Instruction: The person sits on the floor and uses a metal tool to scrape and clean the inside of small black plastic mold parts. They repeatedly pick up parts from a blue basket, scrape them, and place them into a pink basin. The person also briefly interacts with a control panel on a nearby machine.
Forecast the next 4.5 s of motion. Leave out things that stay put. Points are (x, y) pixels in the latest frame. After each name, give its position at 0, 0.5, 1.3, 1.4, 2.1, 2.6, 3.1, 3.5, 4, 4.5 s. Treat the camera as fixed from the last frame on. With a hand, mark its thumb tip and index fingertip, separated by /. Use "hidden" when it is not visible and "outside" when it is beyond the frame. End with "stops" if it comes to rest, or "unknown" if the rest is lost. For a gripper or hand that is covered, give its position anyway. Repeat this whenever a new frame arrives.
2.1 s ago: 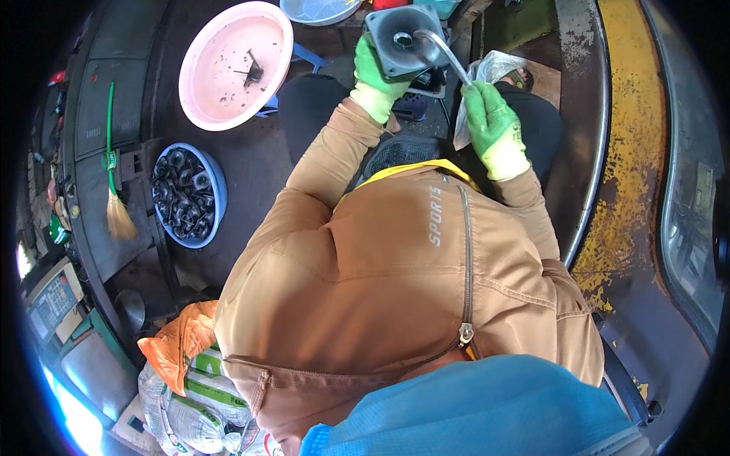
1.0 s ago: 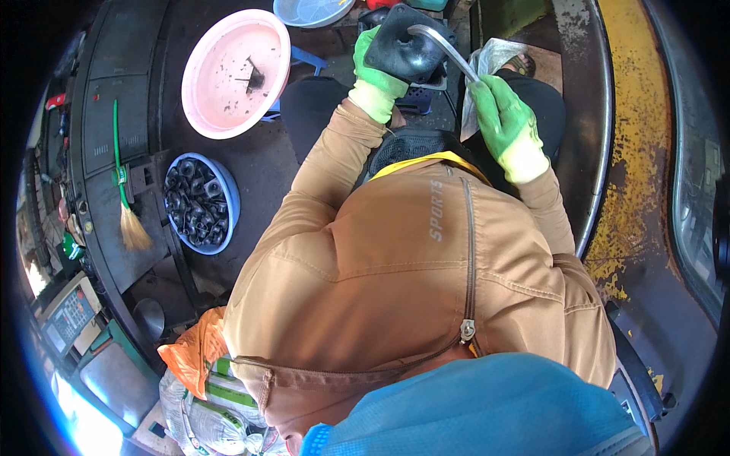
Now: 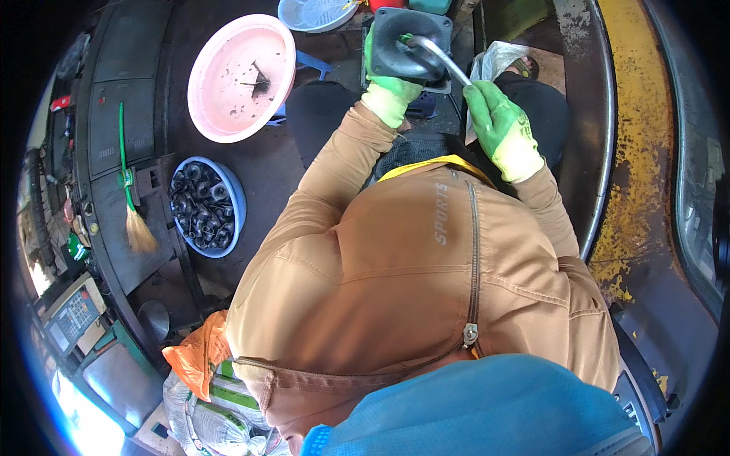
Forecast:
bent metal rod tool: (449, 63) (447, 73) (443, 75) (443, 76) (434, 68) (437, 62) (524, 56) (522, 59) (523, 61) (499, 54)
black plastic horn part: (409, 44) (420, 54) (416, 58) (415, 59) (402, 54) (397, 52) (326, 14) (314, 8) stops
left hand: (411, 30)/(425, 26) (453, 51)/(449, 34) (444, 44)/(447, 43) (444, 46)/(446, 44) (422, 32)/(430, 36) (420, 35)/(420, 26) (337, 20)/(322, 15) (342, 29)/(337, 25) (373, 11)/(366, 7) (422, 43)/(403, 26)
right hand: (473, 109)/(465, 92) (474, 105)/(469, 95) (469, 113)/(462, 101) (470, 114)/(463, 102) (457, 106)/(450, 94) (452, 105)/(444, 88) (524, 69)/(508, 73) (526, 71)/(508, 75) (525, 70)/(507, 73) (501, 70)/(486, 75)

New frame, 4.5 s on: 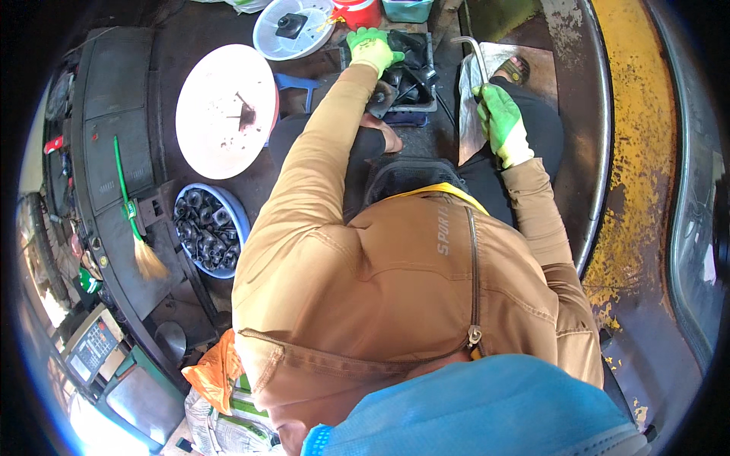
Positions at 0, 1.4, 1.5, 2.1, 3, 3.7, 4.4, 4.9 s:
bent metal rod tool: (482, 71) (404, 93) (407, 91) (411, 80) (417, 94) (407, 101) (419, 103) (422, 104)
black plastic horn part: (392, 48) (392, 73) (394, 73) (363, 74) (378, 83) (383, 89) (376, 90) (374, 85)
left hand: (403, 58)/(382, 41) (399, 78)/(386, 64) (399, 79)/(387, 64) (390, 70)/(378, 53) (409, 80)/(399, 60) (411, 79)/(395, 57) (413, 78)/(403, 68) (414, 85)/(403, 62)
right hand: (486, 89)/(470, 95) (424, 105)/(426, 100) (415, 105)/(421, 106) (430, 110)/(429, 91) (437, 129)/(435, 107) (429, 133)/(427, 112) (437, 141)/(437, 119) (445, 149)/(441, 129)

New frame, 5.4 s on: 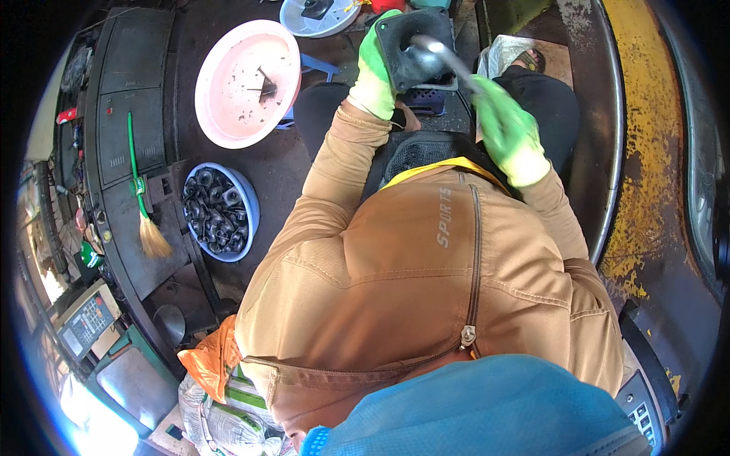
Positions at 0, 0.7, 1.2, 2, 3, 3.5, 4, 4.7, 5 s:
bent metal rod tool: (455, 64) (449, 69) (472, 60) (439, 70) (495, 50) (488, 48) (448, 25) (444, 38) (433, 49)
black plastic horn part: (414, 49) (427, 56) (414, 54) (418, 56) (332, 9) stops
left hand: (439, 50)/(436, 24) (440, 49)/(445, 37) (429, 38)/(443, 30) (422, 40)/(418, 17) (346, 24)/(337, 18) (380, 45)/(371, 47) (408, 48)/(390, 23) (423, 45)/(411, 31) (424, 45)/(410, 33)
right hand: (478, 105)/(473, 90) (475, 106)/(470, 85) (485, 107)/(481, 87) (466, 104)/(461, 84) (501, 64)/(484, 63) (493, 63)/(477, 63) (435, 31)/(433, 32) (452, 62)/(450, 53) (443, 65)/(443, 61)

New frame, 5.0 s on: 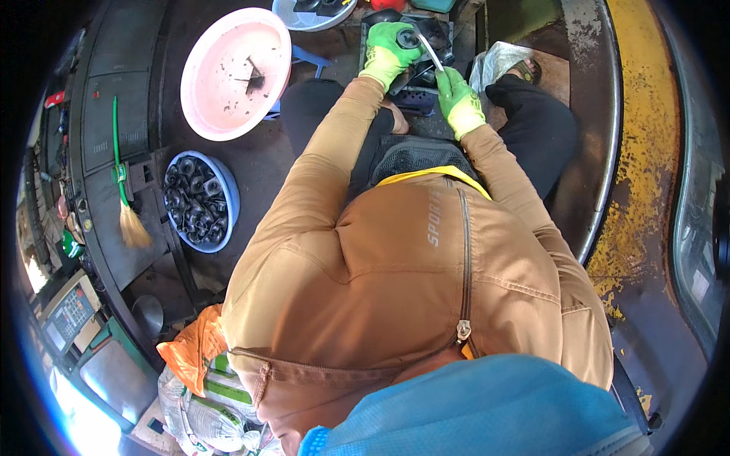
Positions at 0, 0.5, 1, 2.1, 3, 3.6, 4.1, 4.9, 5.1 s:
bent metal rod tool: (431, 54) (448, 49) (440, 54) (456, 66) (479, 68) (440, 70) (445, 76) (458, 69) (438, 76)
black plastic horn part: (407, 41) (393, 36) (401, 41) (403, 47) (413, 49) (412, 54) (419, 56) (401, 52) (411, 57)
left hand: (421, 48)/(409, 34) (405, 34)/(398, 22) (415, 32)/(416, 18) (430, 45)/(424, 27) (434, 43)/(428, 24) (448, 53)/(442, 33) (427, 46)/(434, 31) (436, 46)/(430, 28) (438, 47)/(430, 25)
right hand: (440, 72)/(440, 67) (450, 75)/(449, 64) (454, 89)/(453, 72) (462, 104)/(459, 89) (477, 107)/(473, 93) (454, 103)/(451, 93) (463, 111)/(463, 98) (460, 116)/(455, 98) (458, 113)/(452, 100)

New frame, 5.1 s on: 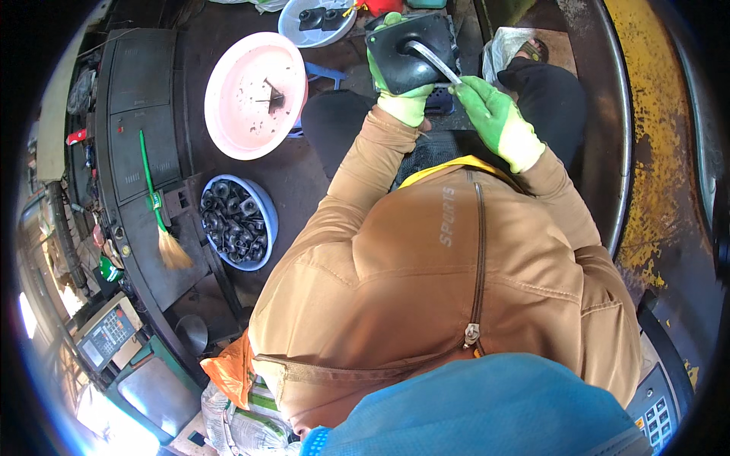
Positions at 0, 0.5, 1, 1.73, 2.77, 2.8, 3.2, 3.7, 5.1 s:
bent metal rod tool: (439, 64) (438, 63) (486, 41) (485, 44) (469, 15) (476, 14) (471, 46) (457, 39) (423, 65)
black plastic horn part: (412, 51) (405, 48) (322, 23) hidden hidden hidden hidden hidden hidden
black plastic horn part: hidden hidden (406, 77) (406, 77) (406, 77) (406, 77) (409, 71) (387, 41) (403, 54)
left hand: (433, 37)/(421, 18) (400, 29)/(408, 17) (330, 35)/(307, 30) (402, 69)/(398, 63) (383, 64)/(381, 59) (384, 66)/(381, 61) (416, 91)/(410, 76) (380, 54)/(378, 44) (420, 60)/(405, 45)
right hand: (465, 96)/(458, 85) (463, 95)/(457, 85) (493, 53)/(475, 58) (479, 55)/(474, 58) (459, 28)/(454, 27) (469, 27)/(462, 26) (467, 58)/(459, 57) (441, 47)/(442, 46) (438, 83)/(440, 79)

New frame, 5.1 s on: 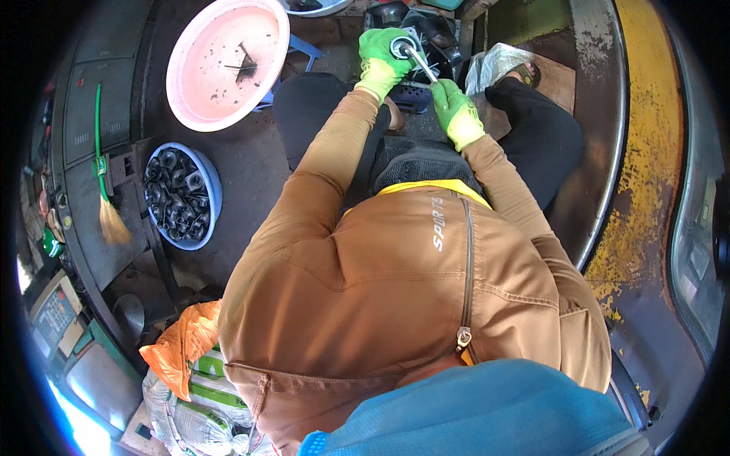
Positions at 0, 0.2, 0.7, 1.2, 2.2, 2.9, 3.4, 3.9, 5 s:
bent metal rod tool: (423, 64) (427, 64) (467, 49) (440, 54) (435, 66) (450, 57) (446, 57) (428, 67) (427, 69)
black plastic horn part: (403, 47) (407, 46) (394, 32) (400, 40) (405, 46) (409, 45) (396, 43) (413, 53) (400, 54)
left hand: (419, 57)/(408, 38) (421, 56)/(412, 36) (387, 13)/(396, 11) (418, 31)/(417, 17) (414, 42)/(415, 31) (428, 45)/(428, 30) (401, 26)/(409, 21) (402, 29)/(416, 23) (427, 49)/(421, 39)
right hand: (435, 86)/(435, 82) (438, 88)/(438, 85) (470, 81)/(466, 74) (451, 88)/(449, 75) (447, 93)/(445, 86) (462, 92)/(460, 81) (453, 92)/(450, 85) (444, 94)/(444, 87) (441, 101)/(436, 90)

